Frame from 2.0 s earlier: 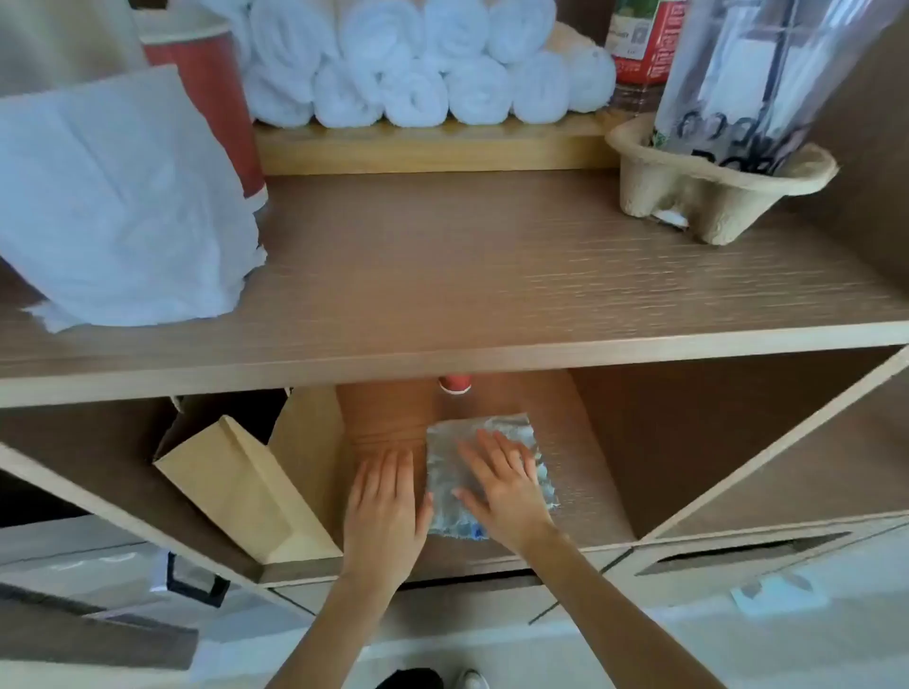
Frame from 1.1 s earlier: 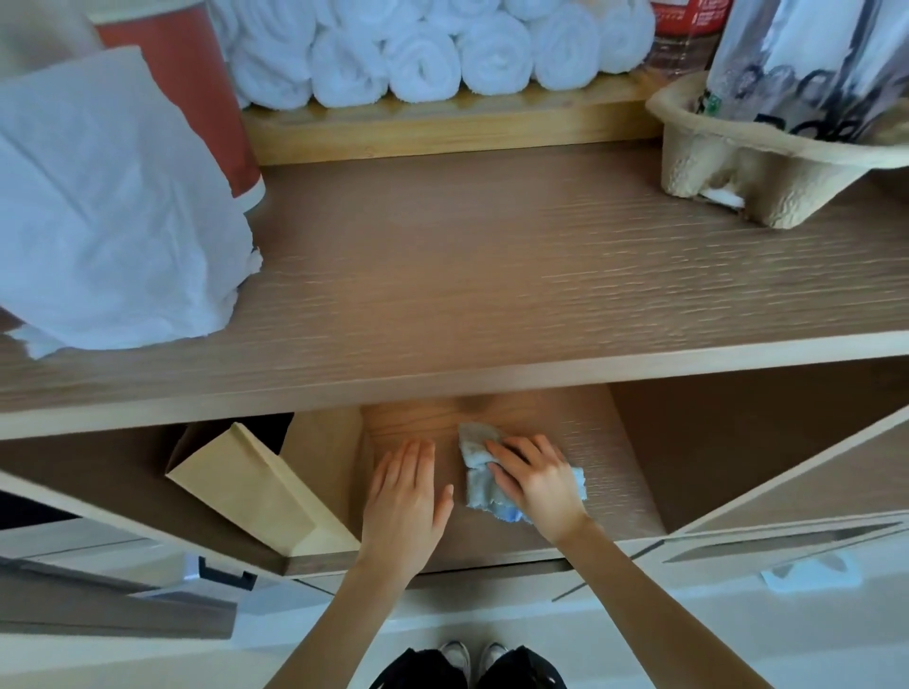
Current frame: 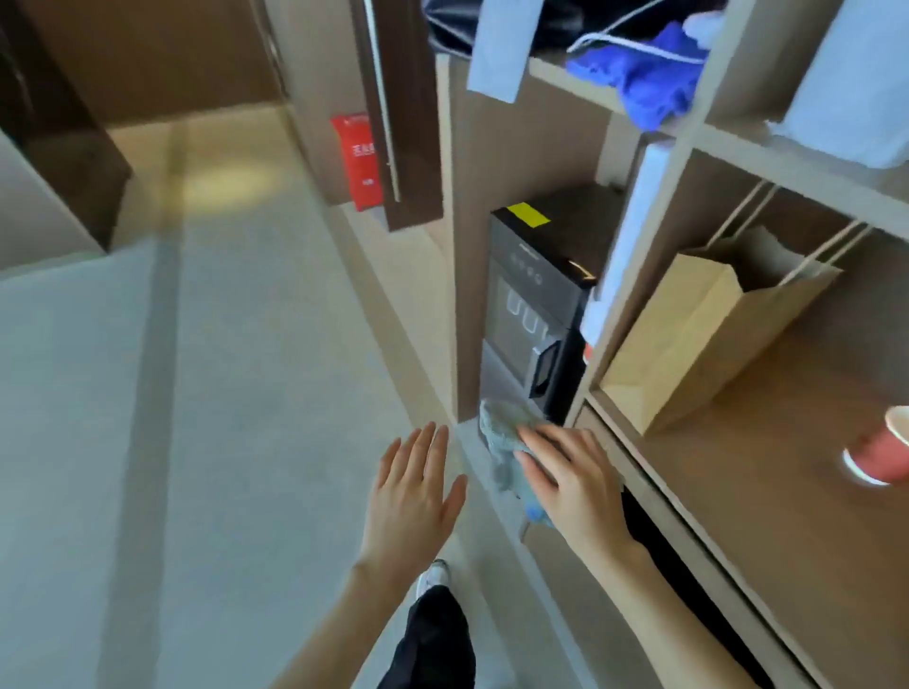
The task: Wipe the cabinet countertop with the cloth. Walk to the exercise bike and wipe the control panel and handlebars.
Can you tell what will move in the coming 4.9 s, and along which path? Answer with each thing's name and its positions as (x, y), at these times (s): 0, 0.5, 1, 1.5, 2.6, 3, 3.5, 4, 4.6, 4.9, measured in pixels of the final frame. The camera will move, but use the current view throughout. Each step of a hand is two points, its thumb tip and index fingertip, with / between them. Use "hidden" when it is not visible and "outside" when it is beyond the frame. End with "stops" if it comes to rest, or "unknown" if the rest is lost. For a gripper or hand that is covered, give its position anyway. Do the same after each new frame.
light blue-green cloth: (521, 459) (150, 485) outside outside outside outside outside hidden hidden hidden
left hand: (459, 474)/(437, 440) (77, 555)/(40, 547) outside outside outside outside unknown
right hand: (526, 444)/(526, 426) (136, 476)/(136, 457) outside outside outside outside outside unknown

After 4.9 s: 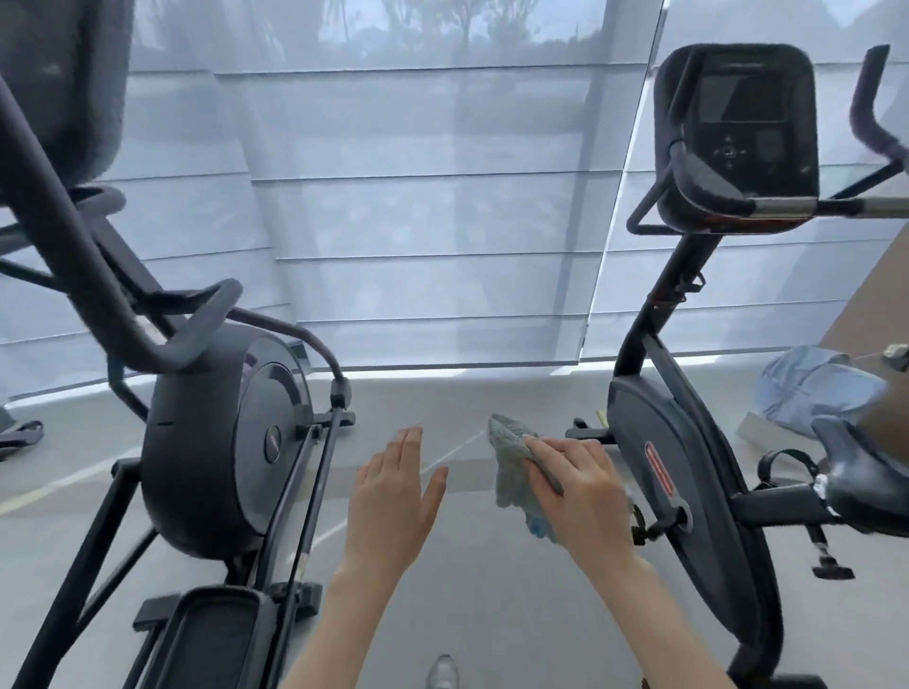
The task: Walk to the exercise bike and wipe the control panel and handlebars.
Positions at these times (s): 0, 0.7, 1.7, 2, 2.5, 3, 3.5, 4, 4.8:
light blue-green cloth: (531, 473) (508, 264) (581, 183) (607, 154) (649, 75) (687, 79) (680, 92) (689, 69) (684, 89)
left hand: (440, 468)/(415, 426) (469, 263)/(460, 246) (566, 180)/(567, 171) (596, 152)/(607, 146) (641, 108)/(657, 90) (659, 110)/(671, 91) (654, 116)/(666, 99) stops
right hand: (529, 460)/(533, 442) (511, 262)/(513, 248) (582, 180)/(588, 174) (607, 152)/(616, 147) (649, 74)/(655, 64) (685, 79)/(693, 68) (682, 90)/(685, 80) (689, 70)/(698, 52) (678, 93)/(696, 73)

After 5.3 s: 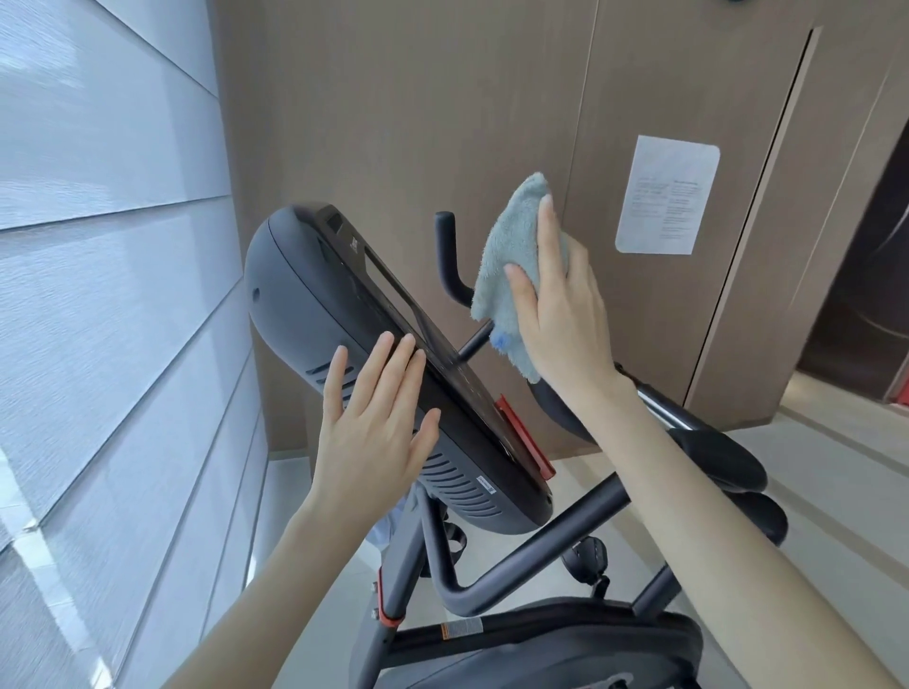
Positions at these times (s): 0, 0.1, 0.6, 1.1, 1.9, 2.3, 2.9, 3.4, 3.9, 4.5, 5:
light blue-green cloth: (520, 273) (526, 293) (536, 294) (545, 381) (532, 350) (541, 374) (543, 380) (519, 283) (576, 412) (589, 426) (614, 442)
right hand: (511, 261)/(551, 195) (514, 291)/(554, 228) (511, 297)/(517, 243) (545, 400)/(536, 348) (525, 342)/(571, 294) (528, 364)/(575, 319) (528, 382)/(577, 336) (509, 249)/(568, 214) (559, 423)/(588, 371) (548, 417)/(590, 376) (621, 440)/(622, 394)

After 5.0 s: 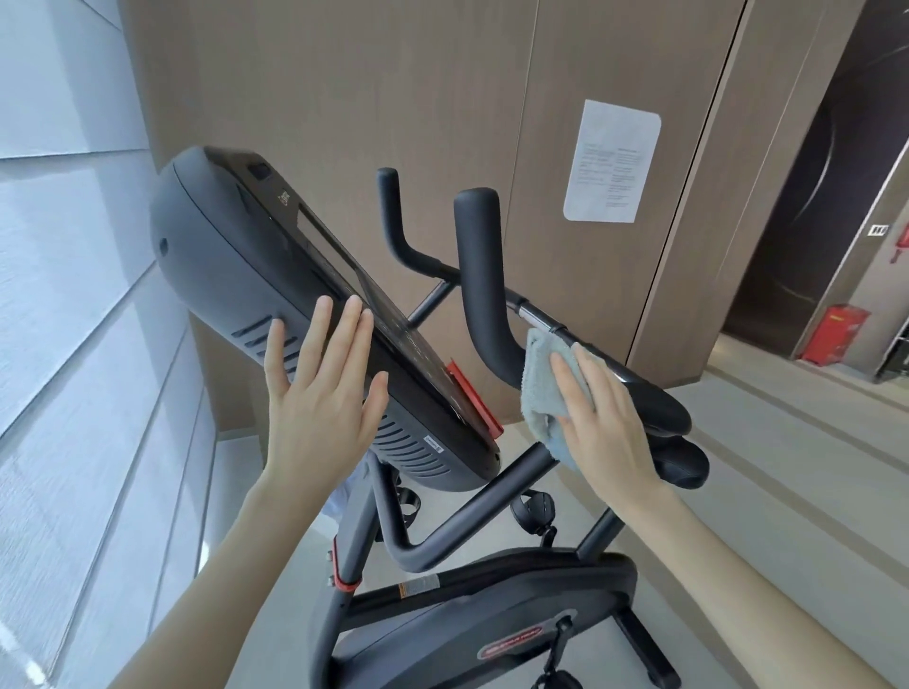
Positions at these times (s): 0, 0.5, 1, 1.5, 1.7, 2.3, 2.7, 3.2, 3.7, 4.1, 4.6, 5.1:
light blue-green cloth: (557, 395) (469, 248) (501, 351) (585, 401) (557, 319) (511, 330) (576, 389) (493, 255) (548, 375) (572, 377) (585, 413) (564, 453)
left hand: (370, 360)/(352, 310) (370, 362)/(351, 309) (367, 360)/(351, 309) (382, 376)/(361, 327) (407, 363)/(385, 307) (498, 355)/(466, 297) (522, 379)/(494, 328) (502, 369)/(474, 313) (534, 388)/(506, 336) (518, 387)/(505, 336) stops
right hand: (563, 393)/(564, 348) (450, 261)/(466, 228) (507, 375)/(492, 373) (597, 409)/(566, 391) (562, 314)/(555, 269) (499, 341)/(510, 263) (571, 390)/(549, 345) (491, 243)/(505, 174) (552, 392)/(536, 334) (576, 391)/(563, 338) (595, 435)/(567, 403) (576, 474)/(558, 442)

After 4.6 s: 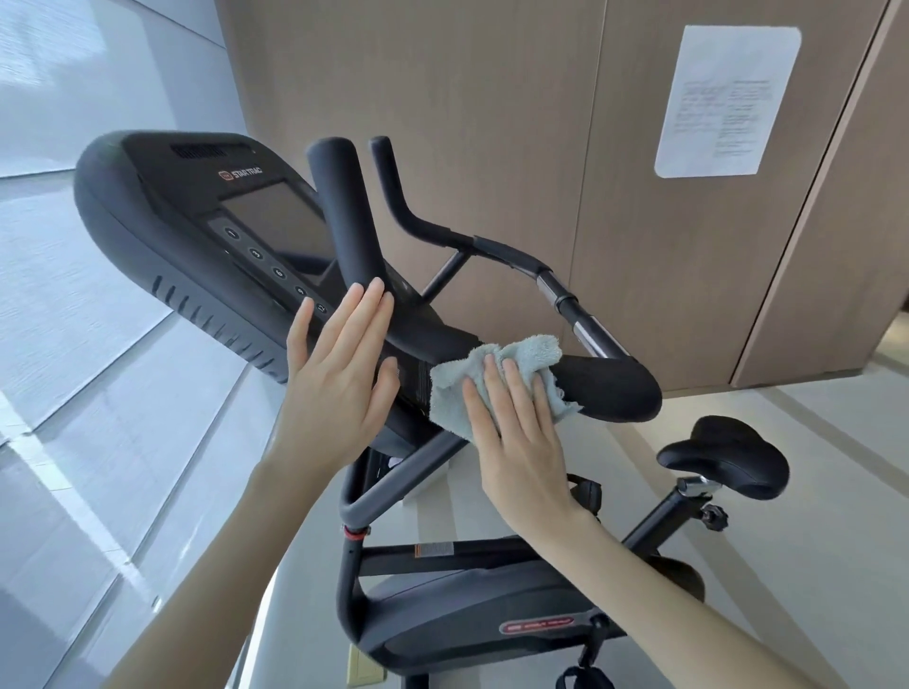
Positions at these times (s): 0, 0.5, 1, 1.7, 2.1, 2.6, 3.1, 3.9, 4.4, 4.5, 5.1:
light blue-green cloth: (494, 384) (456, 424) (463, 421) (448, 334) (480, 363) (457, 445) (439, 337) (526, 388) (622, 403) (643, 407) (568, 392)
left hand: (382, 351)/(382, 297) (382, 353)/(380, 299) (382, 353)/(382, 299) (381, 348)/(383, 297) (375, 353)/(382, 298) (381, 353)/(384, 300) (375, 351)/(382, 298) (477, 382)/(469, 336) (510, 388)/(486, 348) (509, 387)/(487, 346) (504, 386)/(487, 340)
right hand: (499, 408)/(478, 372) (467, 448)/(448, 411) (469, 442)/(455, 409) (436, 346)/(437, 292) (480, 387)/(470, 340) (456, 477)/(450, 441) (429, 338)/(438, 294) (525, 396)/(516, 349) (651, 414)/(616, 390) (665, 420)/(632, 391) (560, 382)/(525, 340)

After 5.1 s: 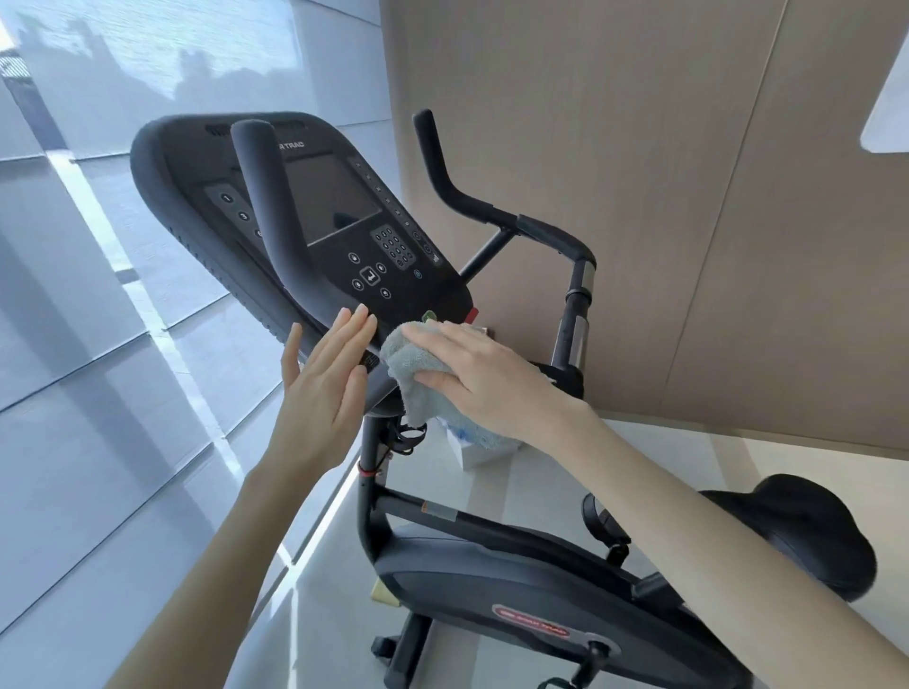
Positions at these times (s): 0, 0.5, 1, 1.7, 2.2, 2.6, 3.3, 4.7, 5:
light blue-green cloth: (433, 381) (541, 417) (466, 385) (465, 363) (523, 377) (436, 350) (442, 369) (531, 394) (516, 398)
left hand: (351, 359)/(371, 315) (366, 366)/(373, 319) (384, 386)/(395, 339) (392, 387)/(385, 340) (409, 406)/(408, 356) (344, 382)/(336, 337) (373, 373)/(375, 327) (386, 389)/(401, 340) (381, 386)/(399, 339)
right hand: (417, 369)/(404, 322) (531, 400)/(501, 357) (480, 399)/(450, 353) (451, 348)/(421, 320) (527, 375)/(494, 342) (428, 330)/(398, 294) (442, 415)/(420, 399) (496, 404)/(517, 379) (484, 408)/(507, 386)

